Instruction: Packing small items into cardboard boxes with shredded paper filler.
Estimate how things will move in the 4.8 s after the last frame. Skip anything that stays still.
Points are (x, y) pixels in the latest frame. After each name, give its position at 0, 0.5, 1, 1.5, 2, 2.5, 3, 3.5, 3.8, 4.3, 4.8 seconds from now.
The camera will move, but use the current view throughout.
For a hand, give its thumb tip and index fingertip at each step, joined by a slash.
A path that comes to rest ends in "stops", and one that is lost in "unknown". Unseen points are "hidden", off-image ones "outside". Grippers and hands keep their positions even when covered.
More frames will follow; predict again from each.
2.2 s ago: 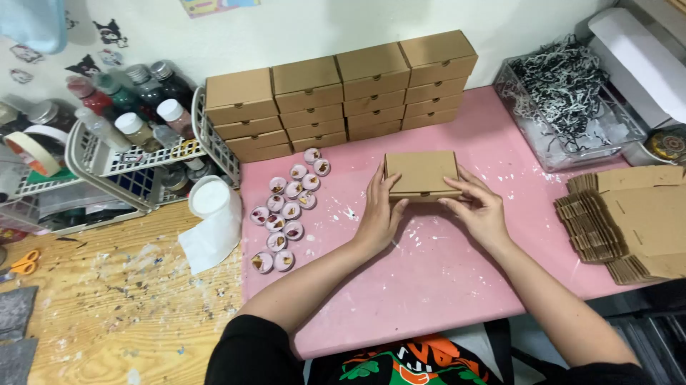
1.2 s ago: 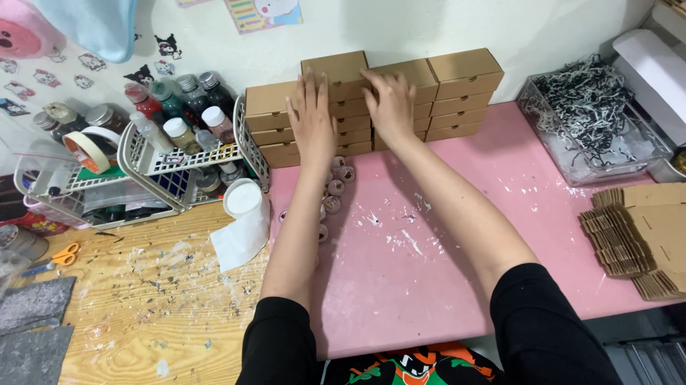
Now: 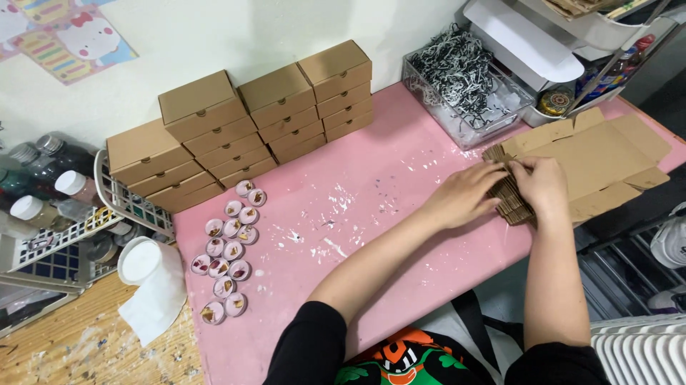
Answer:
foldable cardboard mailer box: (587, 163) (593, 148) (381, 179) (366, 192) (352, 200) (359, 199) (358, 195) (359, 195) (361, 194) (361, 194) (346, 193)
left hand: (500, 205)/(503, 174) (504, 204)/(508, 171) (337, 169)/(350, 167) (365, 259)/(324, 181) (355, 222)/(326, 186) (360, 267)/(334, 187) (360, 232)/(341, 190) (353, 221)/(350, 218) (363, 241)/(348, 232) (361, 238)/(348, 233) (247, 158)/(202, 147)
right hand: (511, 164)/(515, 164) (540, 153)/(539, 150) (384, 233)/(376, 226) (413, 165)/(419, 158) (403, 232)/(380, 181) (381, 229)/(370, 184) (381, 219)/(371, 183) (380, 212)/(374, 201) (385, 232)/(393, 221) (382, 231)/(391, 219) (324, 184)/(309, 146)

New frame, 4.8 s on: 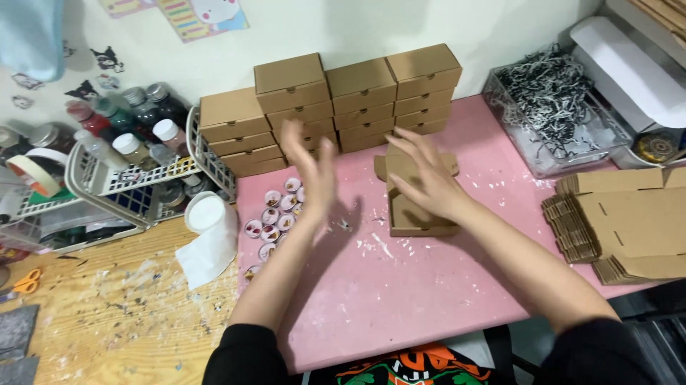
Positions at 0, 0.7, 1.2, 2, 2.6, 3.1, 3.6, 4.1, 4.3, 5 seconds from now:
closed brown cardboard box: (290, 81) (400, 59) (480, 125) (472, 102) stops
foldable cardboard mailer box: (418, 198) (418, 198) (418, 198) (419, 188) (423, 197) (436, 208) stops
bunch of black and white shredded paper: hidden hidden hidden hidden hidden (551, 99) (578, 106) (560, 116) (540, 112) (461, 89)
left hand: (328, 138)/(288, 120) (378, 108)/(353, 77) (482, 173)/(462, 137) (436, 153)/(424, 130) (447, 185)/(451, 180) (464, 198)/(484, 191) (564, 141)/(580, 84) (553, 118)/(562, 106) (534, 112)/(542, 112) (460, 84)/(462, 100)
right hand: (394, 179)/(390, 138) (395, 88)/(427, 62) (487, 135)/(504, 122) (453, 131)/(469, 107) (505, 101)/(514, 84) (549, 105)/(548, 118) (573, 113)/(587, 102) (570, 134)/(574, 117) (590, 120)/(590, 112) (630, 99)/(627, 95)

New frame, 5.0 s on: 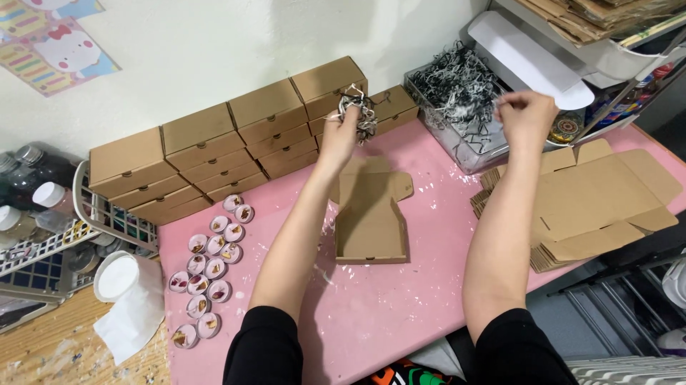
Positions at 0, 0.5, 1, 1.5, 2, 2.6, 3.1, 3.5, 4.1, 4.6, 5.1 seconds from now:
bunch of black and white shredded paper: (356, 111) (356, 187) (372, 238) (368, 236) (358, 254) (365, 256) (370, 246) (369, 246) (368, 247) (350, 257) (350, 257)
small clear plastic bag: hidden hidden hidden hidden hidden hidden hidden hidden (460, 131) (405, 132) (334, 186)
left hand: (354, 107)/(360, 121) (359, 187)/(364, 196) (362, 244)/(380, 225) (361, 250)/(365, 219) (346, 237)/(351, 217) (363, 243)/(363, 234) (362, 245)/(358, 233) (364, 242)/(358, 232) (368, 240)/(360, 226) (375, 200)/(347, 152) (309, 203)/(308, 199)
right hand: (505, 100)/(502, 97) (467, 103)/(462, 96) (467, 101)/(465, 94) (387, 168)/(381, 137) (375, 253)/(369, 243) (379, 256)/(372, 248) (462, 149)/(447, 134) (457, 141)/(453, 128) (455, 134)/(464, 130) (421, 140)/(419, 135) (376, 192)/(379, 211)

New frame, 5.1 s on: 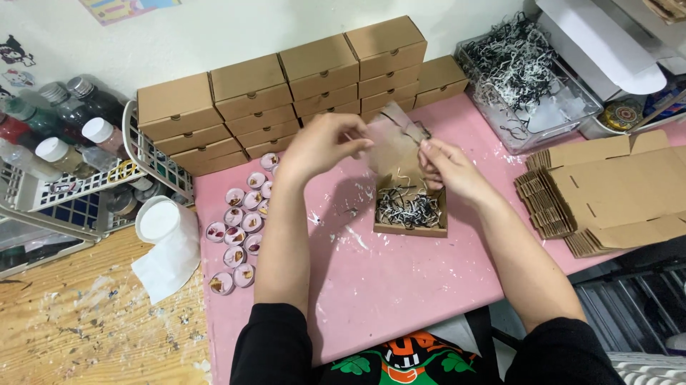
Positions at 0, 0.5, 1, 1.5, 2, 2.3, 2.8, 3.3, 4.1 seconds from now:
small clear plastic bag: (396, 137) (403, 152) (402, 132) (373, 117) (407, 147) (409, 152) (397, 178) (394, 180) (397, 189)
left hand: (374, 148)/(373, 145) (378, 149)/(370, 149) (386, 145)/(377, 146) (357, 136)/(348, 135) (392, 151)/(383, 149) (405, 162)/(405, 135) (408, 152)/(401, 125) (410, 160)/(390, 149) (413, 163)/(409, 152)
right hand: (432, 151)/(432, 170) (407, 175)/(413, 135) (408, 173)/(402, 170) (407, 185)/(400, 180) (419, 152)/(415, 139) (422, 158)/(425, 157) (411, 170)/(414, 168) (409, 170)/(412, 148) (416, 173)/(414, 161)

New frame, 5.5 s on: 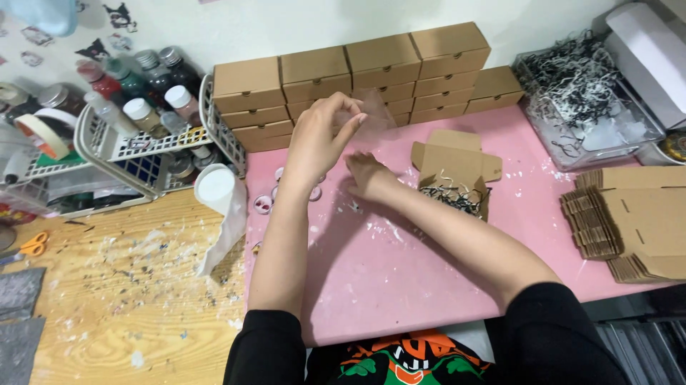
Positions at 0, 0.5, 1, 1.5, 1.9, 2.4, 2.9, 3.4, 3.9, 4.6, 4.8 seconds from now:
small clear plastic bag: (371, 114) (337, 133) (428, 186) (499, 166) (495, 163) (492, 167) (507, 145) (505, 120) (492, 132) (471, 161) (476, 159)
pink tealight candle with petals: hidden (338, 156) (442, 147) (472, 148) (464, 157) (469, 167) (476, 167) (496, 141) (494, 144) (477, 162) (484, 155)
left hand: (365, 119)/(352, 118) (333, 127)/(326, 126) (395, 166)/(394, 162) (433, 195)/(437, 191) (436, 200)/(440, 197) (437, 198)/(440, 195) (438, 175)/(442, 171) (427, 158)/(419, 141) (426, 235)/(411, 169) (428, 231)/(423, 175) (428, 232)/(428, 190)
right hand: (348, 183)/(347, 160) (338, 168)/(331, 138) (439, 164)/(435, 136) (465, 173)/(454, 147) (459, 183)/(451, 162) (456, 186)/(443, 176) (453, 187)/(447, 163) (473, 162)/(469, 145) (471, 180)/(469, 168) (450, 201)/(449, 192) (452, 197)/(455, 177)

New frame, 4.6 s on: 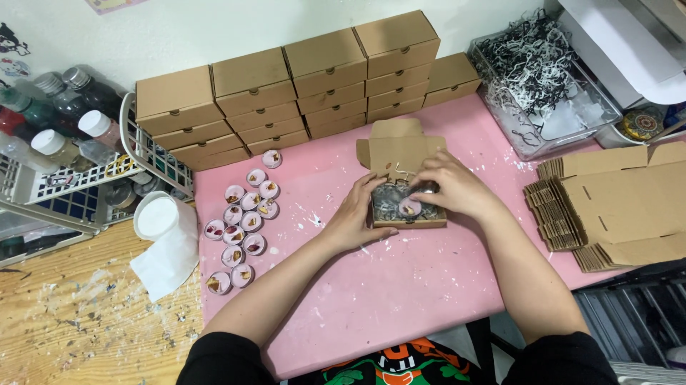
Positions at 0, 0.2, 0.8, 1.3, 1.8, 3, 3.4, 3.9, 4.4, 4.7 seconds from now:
foldable cardboard mailer box: (406, 186) (407, 186) (407, 185) (409, 185) (408, 183) (394, 169) (391, 173) stops
left hand: (394, 236)/(382, 177) (394, 236)/(389, 191) (395, 234)/(392, 197) (395, 234)/(393, 195) (393, 233)/(373, 174) (385, 204)/(355, 159) (376, 198)/(353, 159) (375, 197)/(352, 160) (371, 188)/(351, 155) (367, 186)/(359, 162)
right hand: (414, 200)/(412, 190) (416, 197)/(417, 174) (431, 170)/(430, 165) (435, 174)/(429, 175) (435, 161)/(432, 178) (434, 148)/(418, 147) (440, 143)/(414, 151) (424, 151)/(413, 148) (412, 185)/(408, 156) (410, 187)/(410, 161)

